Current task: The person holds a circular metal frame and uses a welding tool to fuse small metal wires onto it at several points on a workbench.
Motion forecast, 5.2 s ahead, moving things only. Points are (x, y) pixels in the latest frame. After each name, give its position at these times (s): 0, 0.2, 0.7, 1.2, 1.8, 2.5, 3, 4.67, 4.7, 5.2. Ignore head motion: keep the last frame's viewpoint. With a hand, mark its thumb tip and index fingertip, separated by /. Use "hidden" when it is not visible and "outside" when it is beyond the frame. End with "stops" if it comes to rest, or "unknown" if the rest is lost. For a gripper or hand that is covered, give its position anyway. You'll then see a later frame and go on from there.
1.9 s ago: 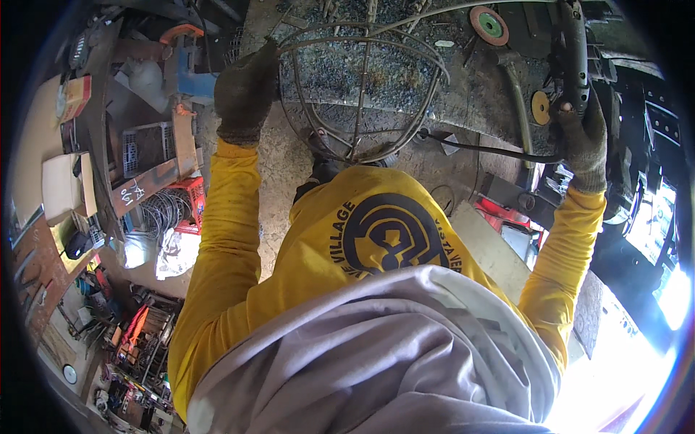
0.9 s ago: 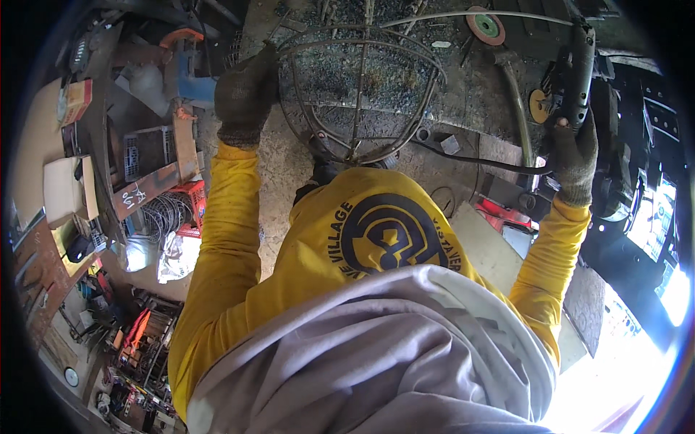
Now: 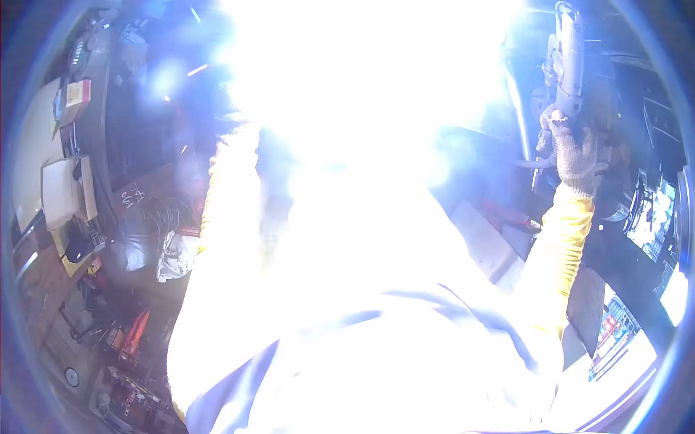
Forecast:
circular metal wire frame: (354, 102) (352, 104) (371, 92) (375, 91) (374, 93) (377, 93) (371, 99) (373, 96) stops
welding electrode holder: (567, 67) (570, 66) (585, 75) (582, 74) (586, 77) (581, 75) (575, 70) (574, 71) (574, 70) (584, 73)
left hand: (275, 64)/(273, 45) (274, 66)/(272, 48) (278, 62)/(278, 44) (284, 56)/(287, 35) (277, 62)/(278, 43) (286, 59)/(287, 39) (284, 60)/(278, 46) (286, 59)/(281, 48) (285, 58)/(280, 46) (289, 58)/(293, 39)
right hand: (551, 113)/(555, 101) (558, 116)/(556, 104) (565, 113)/(567, 94) (565, 110)/(563, 98) (568, 113)/(571, 96) (564, 111)/(565, 94) (562, 112)/(568, 95) (559, 112)/(562, 91) (560, 112)/(564, 90) (565, 111)/(567, 95)

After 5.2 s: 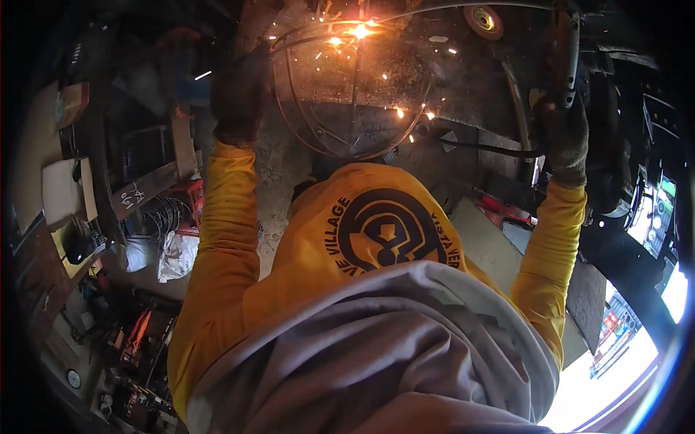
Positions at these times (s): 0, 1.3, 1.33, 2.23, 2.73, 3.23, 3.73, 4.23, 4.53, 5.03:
circular metal wire frame: (354, 91) (353, 91) (353, 91) (360, 93) (359, 88) (363, 89) (362, 83) (330, 69) (333, 76) (346, 89)
welding electrode holder: (566, 61) (568, 63) (568, 61) (563, 63) (595, 78) (611, 189) (633, 263) (618, 251) (601, 235) (603, 235)
left hand: (271, 62)/(273, 44) (265, 67)/(261, 47) (267, 69)/(262, 47) (277, 60)/(270, 47) (275, 58)/(272, 49) (280, 63)/(281, 62) (284, 54)/(281, 46) (257, 56)/(250, 35) (243, 54)/(251, 40) (271, 58)/(267, 40)
right hand: (546, 101)/(549, 85) (548, 99)/(553, 83) (546, 97)/(551, 81) (547, 100)/(554, 77) (566, 106)/(575, 91) (591, 150)/(599, 136) (630, 231)/(624, 225) (622, 245)/(619, 256) (609, 225)/(604, 228) (602, 223)/(600, 233)

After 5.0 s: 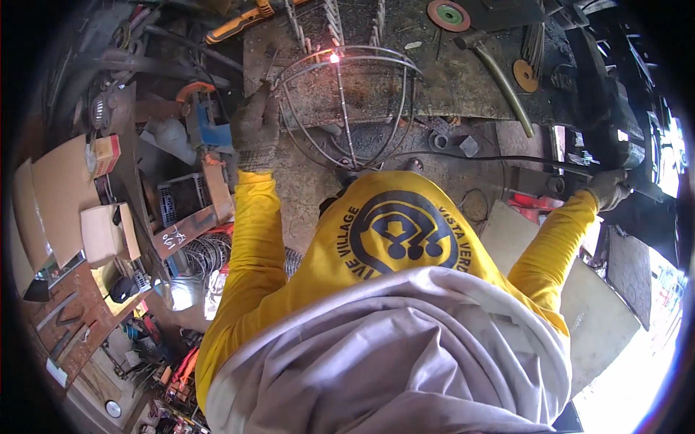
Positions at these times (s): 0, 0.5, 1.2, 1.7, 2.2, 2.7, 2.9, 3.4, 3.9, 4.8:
left hand: (275, 96)/(268, 82) (274, 98)/(267, 85) (277, 99)/(272, 88) (273, 98)/(265, 86) (268, 142)/(254, 127) (303, 140)/(283, 129) (337, 139)/(320, 123) (346, 137)/(335, 123) (354, 142)/(346, 121) (422, 131)/(406, 103)
right hand: (624, 170)/(627, 184) (467, 101)/(476, 81) (422, 94)/(431, 78) (425, 91)/(432, 76) (424, 88)/(422, 71) (439, 54)/(444, 40) (435, 40)/(439, 38) (429, 35)/(428, 26) (433, 33)/(437, 25) (418, 119)/(415, 64)

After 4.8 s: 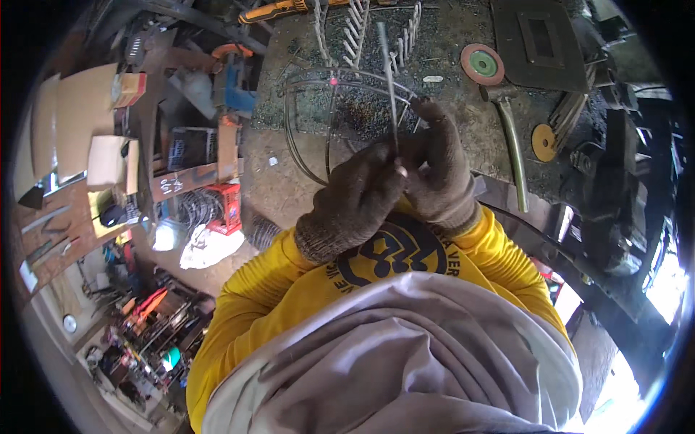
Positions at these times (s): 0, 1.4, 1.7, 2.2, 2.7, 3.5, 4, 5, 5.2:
circular metal wire frame: (345, 125) (353, 130) (353, 130) (356, 131) (353, 132) (355, 130) (354, 128) (360, 129) (360, 132)
short straight metal rod: (390, 92) (374, 105) (374, 102) (374, 108) (374, 105) (374, 105) (375, 103) (368, 105) (368, 106)
left hand: (400, 177)/(396, 144) (350, 177)/(354, 125) (351, 163)/(355, 119) (358, 153)/(356, 119) (353, 160)/(353, 122) (354, 145)/(352, 117) (358, 151)/(353, 119) (346, 144)/(343, 120) (344, 138)/(342, 115)
right hand: (405, 162)/(418, 106) (419, 147)/(422, 115) (422, 146)/(424, 116) (426, 138)/(427, 115) (425, 130)/(423, 119) (424, 128)/(425, 117) (428, 129)/(426, 117) (424, 128)/(424, 118) (423, 127)/(424, 116)

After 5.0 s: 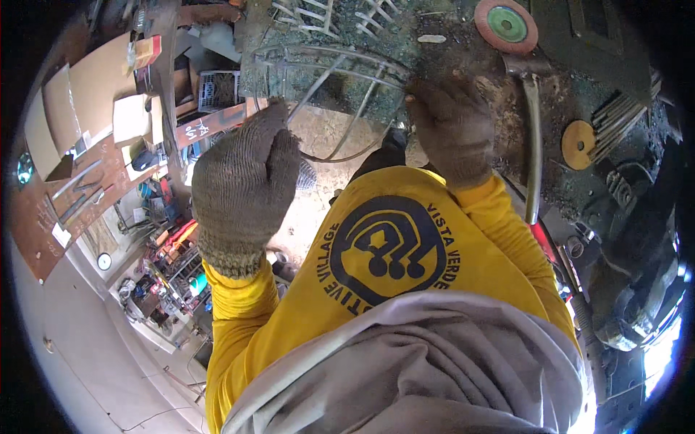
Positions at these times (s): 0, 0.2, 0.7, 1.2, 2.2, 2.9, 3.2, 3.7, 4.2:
welding electrode holder: (589, 336) (589, 336) (589, 336) (589, 336) (589, 325) (584, 345) (585, 351) (595, 391) (605, 208)
short straight metal rod: (315, 88) (312, 90) (311, 90) (324, 53) (320, 68) (325, 68) (319, 67) (320, 73) (304, 91)
left hand: (286, 137)/(283, 110) (282, 132)/(281, 106) (283, 114)/(280, 99) (278, 75)/(276, 60) (296, 88)/(286, 67) (291, 87)/(282, 74) (291, 87)/(284, 74) (299, 92)/(289, 75) (280, 127)/(278, 107)
right hand: (414, 100)/(414, 88) (411, 99)/(415, 85) (505, 234)/(527, 215) (574, 294)/(578, 300) (594, 271)/(590, 268) (592, 290)/(592, 282) (592, 313)/(594, 307) (614, 343)/(628, 321) (553, 215)/(559, 167)

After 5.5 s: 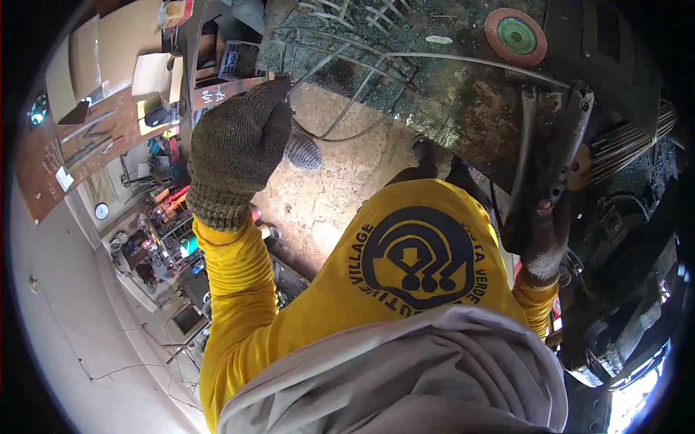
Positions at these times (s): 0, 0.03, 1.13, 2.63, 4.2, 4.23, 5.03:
left hand: (285, 107)/(285, 86) (285, 108)/(285, 87) (283, 112)/(285, 88) (284, 110)/(287, 84) (270, 105)/(272, 83) (275, 106)/(275, 82) (269, 107)/(273, 82)
right hand: (545, 197)/(538, 181) (544, 195)/(537, 180) (544, 188)/(536, 178) (534, 197)/(527, 190) (534, 207)/(531, 201) (532, 207)/(530, 201) (531, 198)/(528, 185)

